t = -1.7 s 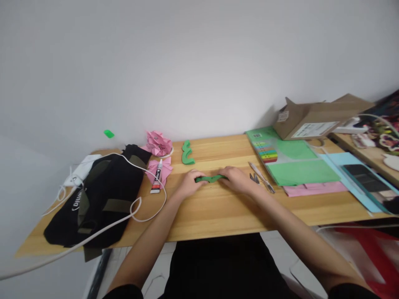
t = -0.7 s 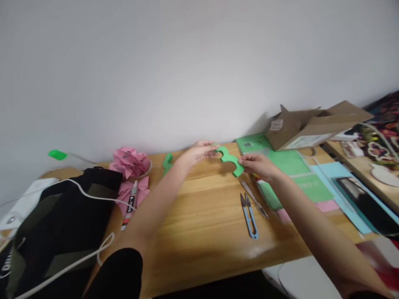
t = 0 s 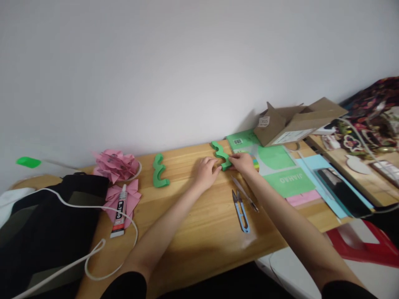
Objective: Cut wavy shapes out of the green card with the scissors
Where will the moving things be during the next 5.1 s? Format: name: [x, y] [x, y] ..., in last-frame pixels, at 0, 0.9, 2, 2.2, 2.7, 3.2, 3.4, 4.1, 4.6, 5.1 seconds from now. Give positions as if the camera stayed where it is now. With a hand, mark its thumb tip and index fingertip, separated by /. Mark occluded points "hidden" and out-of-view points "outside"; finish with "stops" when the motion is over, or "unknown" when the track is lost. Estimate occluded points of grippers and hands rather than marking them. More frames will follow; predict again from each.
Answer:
left hand: [220, 167]/[220, 162] [223, 172]/[221, 166] [224, 172]/[218, 157] [223, 174]/[218, 155] [223, 175]/[219, 156] [223, 175]/[219, 156] [223, 175]/[219, 156] [219, 172]/[216, 154] [224, 170]/[222, 164] [225, 169]/[224, 163]
right hand: [225, 157]/[226, 156] [240, 157]/[237, 159] [220, 154]/[223, 149] [223, 159]/[223, 149] [223, 158]/[222, 150] [224, 158]/[222, 149] [224, 158]/[221, 149] [224, 145]/[222, 151] [228, 143]/[223, 150] [228, 142]/[222, 151]

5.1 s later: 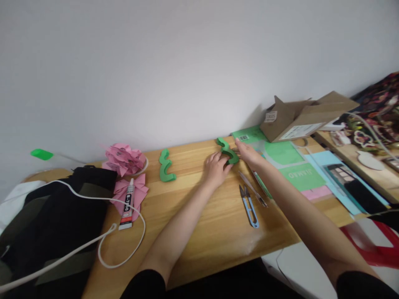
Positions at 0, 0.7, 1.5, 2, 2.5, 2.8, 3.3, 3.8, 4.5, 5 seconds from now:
left hand: [231, 165]/[230, 159] [232, 166]/[230, 159] [213, 136]/[219, 142] [212, 135]/[220, 139] [214, 133]/[223, 141] [213, 133]/[222, 140] [209, 135]/[218, 141] [140, 151]/[156, 153] [164, 162]/[163, 159] [159, 168]/[154, 156]

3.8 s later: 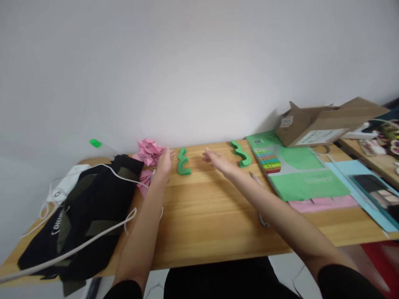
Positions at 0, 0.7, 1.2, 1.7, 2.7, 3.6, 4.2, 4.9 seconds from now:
stack of green wavy paper cutouts: [183, 162] [183, 163] [183, 168] [184, 168] [183, 161] [201, 171] [210, 173] [210, 173]
left hand: [164, 146]/[176, 149] [181, 158]/[180, 156] [177, 162]/[174, 152] [171, 175]/[174, 164] [178, 175]/[184, 172] [200, 175]/[202, 169] [199, 177]/[202, 173] [197, 179]/[202, 171]
right hand: [205, 150]/[202, 157] [175, 156]/[176, 153] [174, 157]/[178, 153] [176, 157]/[180, 153] [178, 153]/[183, 153] [208, 171]/[201, 171] [222, 181]/[222, 173] [228, 178]/[225, 173]

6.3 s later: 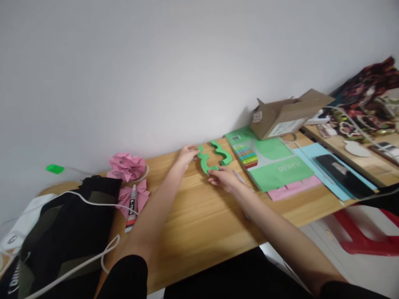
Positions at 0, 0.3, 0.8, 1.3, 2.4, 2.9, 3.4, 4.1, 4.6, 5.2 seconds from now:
right hand: [208, 165]/[206, 166] [205, 164]/[203, 166] [211, 171]/[211, 170] [210, 172]/[212, 171] [214, 182]/[210, 176] [202, 168]/[204, 164] [205, 171]/[206, 166] [208, 171]/[207, 164] [212, 163]/[211, 163] [205, 163]/[207, 162]

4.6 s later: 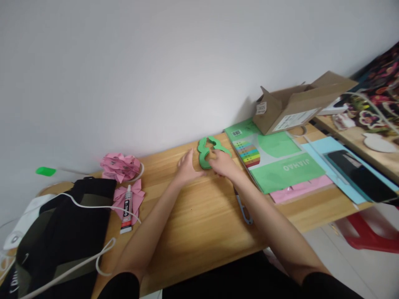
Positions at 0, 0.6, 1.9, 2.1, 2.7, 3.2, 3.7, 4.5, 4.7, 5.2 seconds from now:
left hand: [205, 172]/[195, 149] [207, 169]/[199, 145] [207, 167]/[200, 151] [208, 169]/[199, 151] [209, 167]/[200, 152] [210, 166]/[201, 153] [210, 221]/[208, 191] [178, 289]/[175, 253] [181, 295]/[180, 270] [182, 269]/[187, 253]
right hand: [209, 162]/[209, 160] [202, 161]/[205, 160] [210, 167]/[207, 169] [210, 160]/[210, 165] [204, 168]/[209, 168] [205, 166]/[209, 168] [196, 201]/[189, 220] [223, 229]/[172, 258] [235, 235]/[175, 263] [235, 237]/[181, 263]

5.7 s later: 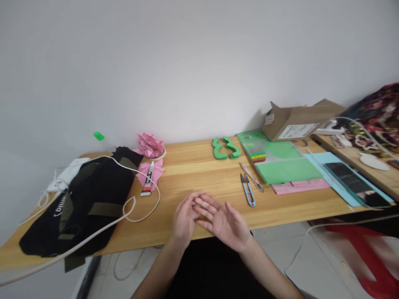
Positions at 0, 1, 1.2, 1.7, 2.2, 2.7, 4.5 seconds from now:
left hand: [193, 192]/[203, 194] [217, 202]/[223, 199] [216, 202]/[224, 202] [214, 202]/[225, 201] [206, 184]/[210, 191] [207, 181]/[204, 171] unknown
right hand: [224, 199]/[204, 198] [225, 201]/[220, 190] [225, 206]/[222, 193] [224, 203]/[219, 192] [236, 185]/[208, 175] [262, 178]/[256, 166] [172, 160]/[166, 157]

